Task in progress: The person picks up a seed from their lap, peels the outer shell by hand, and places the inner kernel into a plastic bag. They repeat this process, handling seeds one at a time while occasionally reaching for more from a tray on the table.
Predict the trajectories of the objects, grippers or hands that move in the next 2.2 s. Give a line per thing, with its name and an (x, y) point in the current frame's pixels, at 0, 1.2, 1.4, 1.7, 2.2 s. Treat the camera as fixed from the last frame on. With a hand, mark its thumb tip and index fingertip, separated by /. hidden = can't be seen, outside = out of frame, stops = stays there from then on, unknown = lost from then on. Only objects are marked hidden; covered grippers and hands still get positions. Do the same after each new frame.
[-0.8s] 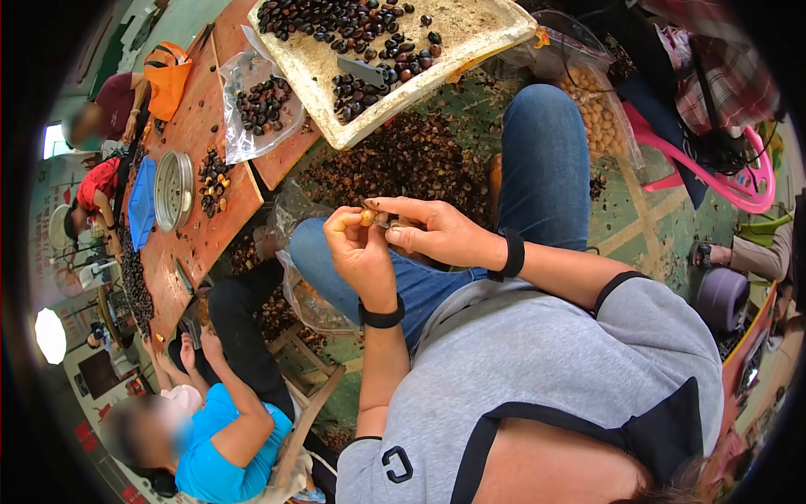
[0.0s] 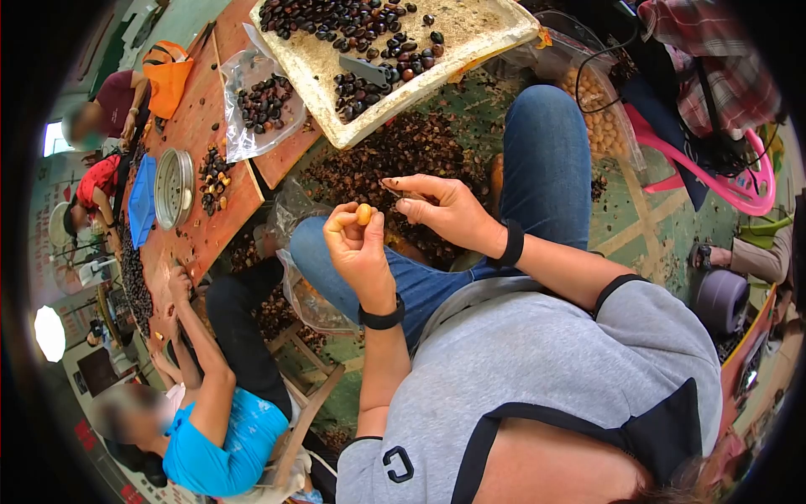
small peeling knife: (395, 193) (395, 209) stops
left hand: (377, 215)/(356, 214) (385, 218)/(365, 208) stops
right hand: (403, 207)/(388, 184) (403, 221)/(385, 201) (403, 228)/(380, 206) (405, 219)/(385, 202) (406, 216)/(386, 204)

